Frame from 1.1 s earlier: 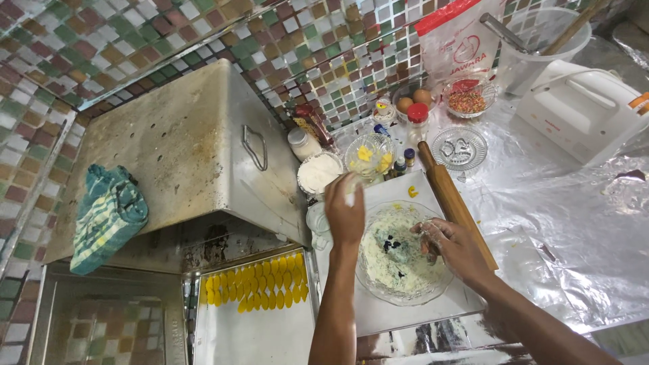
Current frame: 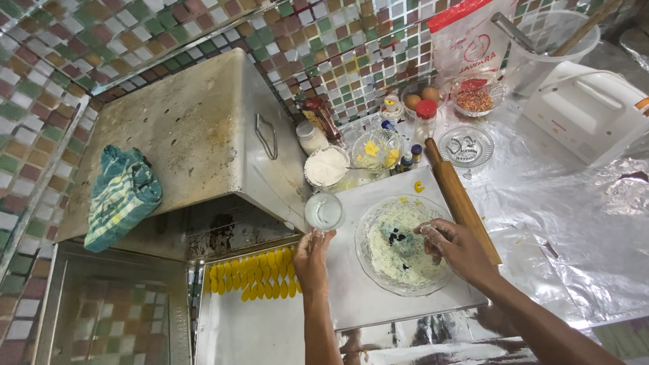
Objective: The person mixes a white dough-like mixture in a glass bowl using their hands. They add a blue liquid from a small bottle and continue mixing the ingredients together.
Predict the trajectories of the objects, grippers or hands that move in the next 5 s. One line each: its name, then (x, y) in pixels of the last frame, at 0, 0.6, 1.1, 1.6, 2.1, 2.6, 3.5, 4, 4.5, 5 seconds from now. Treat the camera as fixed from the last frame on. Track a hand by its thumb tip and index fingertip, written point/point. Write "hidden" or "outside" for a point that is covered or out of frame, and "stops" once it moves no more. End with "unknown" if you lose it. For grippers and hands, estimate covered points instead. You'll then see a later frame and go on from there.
clear glass mug: (323, 214) (362, 228) (369, 229) (366, 223) (365, 216) (336, 206) (331, 202) stops
left hand: (320, 231)/(322, 229) (351, 248)/(349, 245) (363, 251)/(359, 247) (362, 247)/(357, 242) (361, 236)/(354, 235) (330, 227)/(331, 223) (328, 219)/(328, 216) stops
right hand: (426, 229)/(415, 231) (424, 227)/(413, 234) (424, 227)/(414, 234) (422, 227)/(413, 234) (424, 229)/(414, 231) (424, 229)/(415, 231) (421, 259)/(416, 231) (409, 252)/(412, 236) (403, 226)/(408, 227) (393, 250)/(390, 247)

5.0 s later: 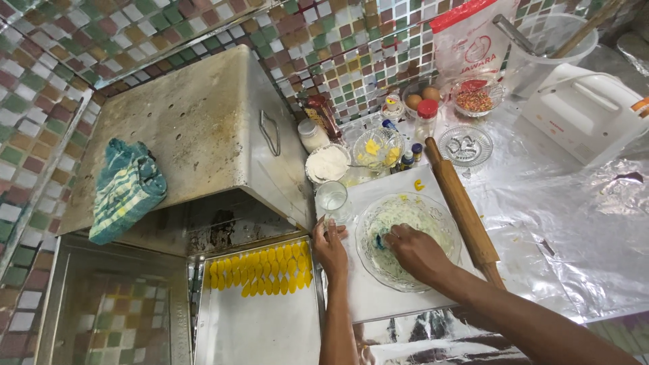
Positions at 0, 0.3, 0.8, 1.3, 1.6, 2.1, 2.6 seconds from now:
right hand: (393, 248)/(391, 245) (391, 235)/(389, 231) (390, 250)/(390, 245) (383, 249)/(392, 237) (388, 259)/(391, 242) (399, 244)/(400, 238) (406, 276)/(399, 266)

